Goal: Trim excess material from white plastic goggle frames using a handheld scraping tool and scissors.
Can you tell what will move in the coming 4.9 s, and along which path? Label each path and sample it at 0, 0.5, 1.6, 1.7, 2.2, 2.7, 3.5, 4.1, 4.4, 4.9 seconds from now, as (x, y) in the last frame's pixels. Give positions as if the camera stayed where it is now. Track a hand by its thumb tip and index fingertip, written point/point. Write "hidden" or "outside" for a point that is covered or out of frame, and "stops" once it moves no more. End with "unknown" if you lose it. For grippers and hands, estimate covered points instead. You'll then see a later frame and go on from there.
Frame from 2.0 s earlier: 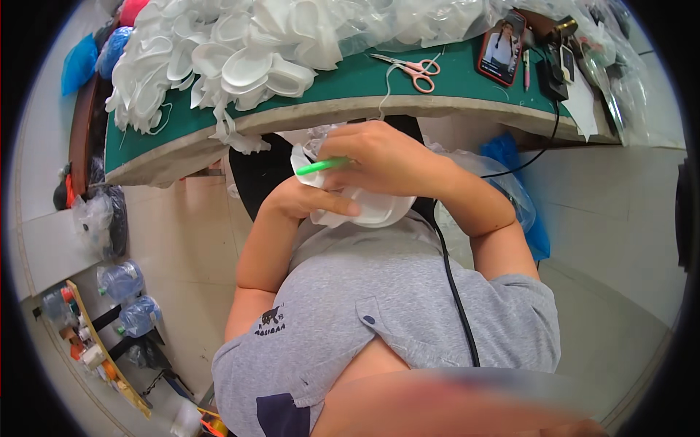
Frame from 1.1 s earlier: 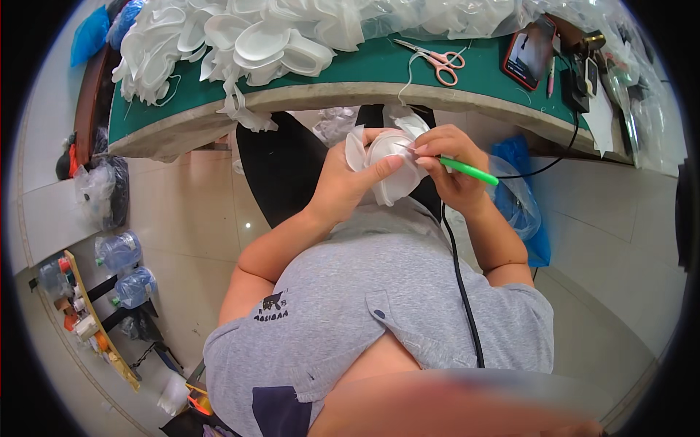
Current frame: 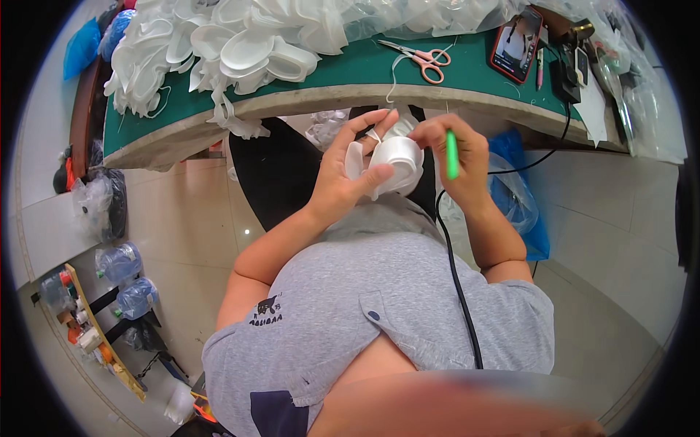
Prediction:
green-handled scraping tool: (451, 151) (528, 240) (499, 111) (480, 113) (447, 158) (411, 166) (490, 146) (451, 104) (432, 113) (432, 106)
white goggle frame: (392, 164) (423, 223) (440, 118) (417, 135) (362, 103) (342, 97) (351, 110) (357, 121) (361, 143) (364, 143)
bunch of white goggle frames: (402, 125) (396, 148) (400, 166) stops
left hand: (393, 166)/(381, 115) (371, 158)/(383, 136) (389, 174)/(394, 150) (377, 136)/(394, 116) (348, 117)/(361, 93) (347, 122)/(347, 100) (341, 111)/(358, 97) (307, 129)/(363, 128) (361, 138)/(364, 122) (371, 131)/(373, 116)
right hand: (423, 134)/(425, 135) (479, 232)/(513, 216) (459, 90)/(481, 105) (433, 100)/(459, 110) (397, 139)/(399, 125) (377, 135)/(374, 119) (422, 123)/(416, 110) (408, 90)/(411, 102) (380, 105)/(407, 109) (379, 100)/(406, 106)

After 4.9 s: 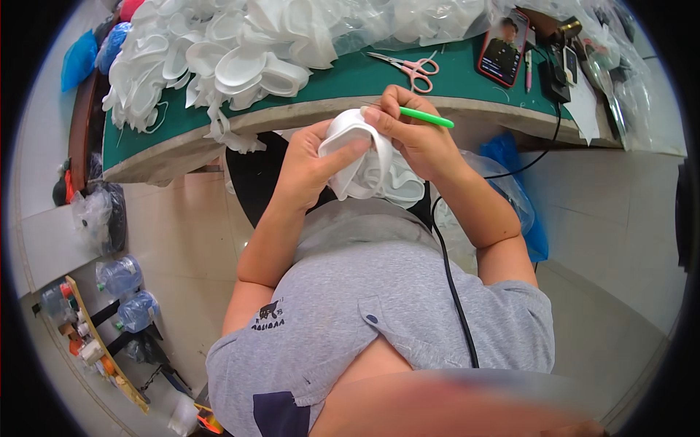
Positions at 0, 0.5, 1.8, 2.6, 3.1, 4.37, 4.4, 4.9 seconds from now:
green-handled scraping tool: (420, 116) (416, 116) (419, 120) (409, 115) (436, 50) (401, 94) (401, 91) (363, 111)
pink scissors: (409, 68) (409, 68) (399, 140) (390, 139) (416, 56) (404, 63) stops
white goggle frame: (357, 155) (351, 156) (333, 141) (330, 150) (327, 146) (350, 125) (357, 130) (334, 146)
left hand: (363, 143)/(364, 128) (359, 138)/(362, 128) (325, 125)/(326, 111) (316, 130)/(327, 114) (302, 126)/(318, 110) (356, 146)/(356, 131) (350, 141)/(355, 126) (314, 113)/(328, 107)
right hand: (369, 113)/(395, 118) (387, 100)/(392, 114) (405, 141)/(399, 151) (392, 144)/(389, 151) (424, 71)/(417, 58) (367, 106)/(379, 117) (368, 105)/(380, 117) (345, 129)/(351, 117)

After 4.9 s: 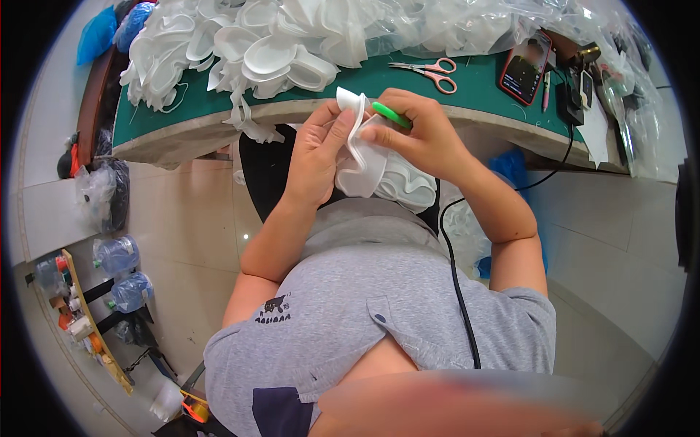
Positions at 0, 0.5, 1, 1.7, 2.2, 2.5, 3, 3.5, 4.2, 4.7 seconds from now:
green-handled scraping tool: (389, 114) (366, 193) (362, 119) (391, 102) (384, 155) (358, 166) (383, 152) (357, 173) (408, 108) (477, 134)
white goggle frame: (358, 144) (273, 128) (254, 126) (351, 101) (346, 157) (335, 167) (336, 160) (329, 178) (363, 135) (392, 143)
left hand: (341, 110)/(354, 106) (223, 109)/(232, 104) (191, 126)/(207, 110) (318, 122)/(338, 121) (312, 112)/(326, 122) (324, 120)/(340, 124) (326, 126)/(345, 124) (329, 130)/(348, 126) (341, 147)/(349, 120) (327, 136)/(336, 117)
right hand: (371, 129)/(376, 118) (373, 191)/(374, 184) (343, 131)/(339, 128) (361, 115)/(367, 111) (364, 134)/(356, 115) (367, 151)/(344, 127) (371, 133)/(356, 117) (363, 149)/(342, 135) (401, 113)/(379, 108) (466, 140)/(452, 140)

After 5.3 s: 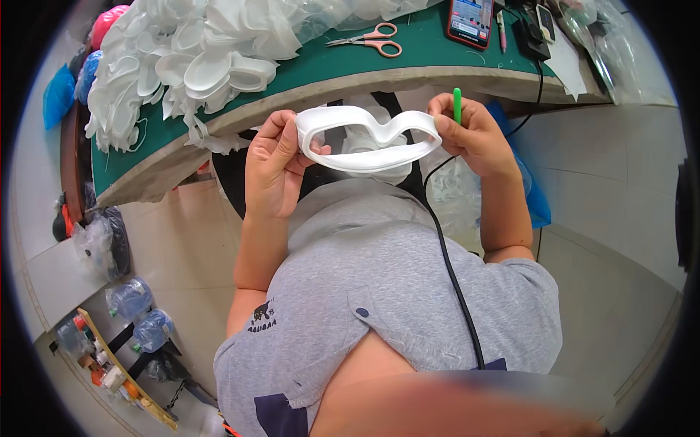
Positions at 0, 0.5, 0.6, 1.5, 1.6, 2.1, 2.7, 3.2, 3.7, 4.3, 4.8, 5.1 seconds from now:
green-handled scraping tool: (457, 107) (467, 100) (470, 100) (423, 110) (422, 107) (414, 88) (393, 106) (390, 90) (326, 92) (375, 80) (365, 154) (399, 103)
white goggle frame: (369, 139) (379, 141) (380, 141) (381, 176) (382, 177) (233, 185) hidden hidden hidden hidden hidden hidden
bunch of white goggle frames: (375, 147) (375, 147) (375, 147) (375, 147) (375, 147) (375, 147) (354, 135) (290, 151) (246, 151) (274, 137) (265, 148) (272, 149)
left hand: (283, 125)/(299, 120) (297, 135)/(309, 144) (294, 136)/(305, 143) (368, 181)/(369, 176) (366, 182)/(368, 177) (296, 132)/(296, 130) (345, 147)/(352, 135) (256, 135)/(278, 119) (190, 162)/(210, 119) (244, 158)/(269, 122) (259, 160)/(260, 129) (262, 156)/(262, 131)
right hand: (438, 117)/(432, 118) (450, 109)/(442, 107) (451, 110)/(443, 108) (395, 127)/(398, 123) unknown

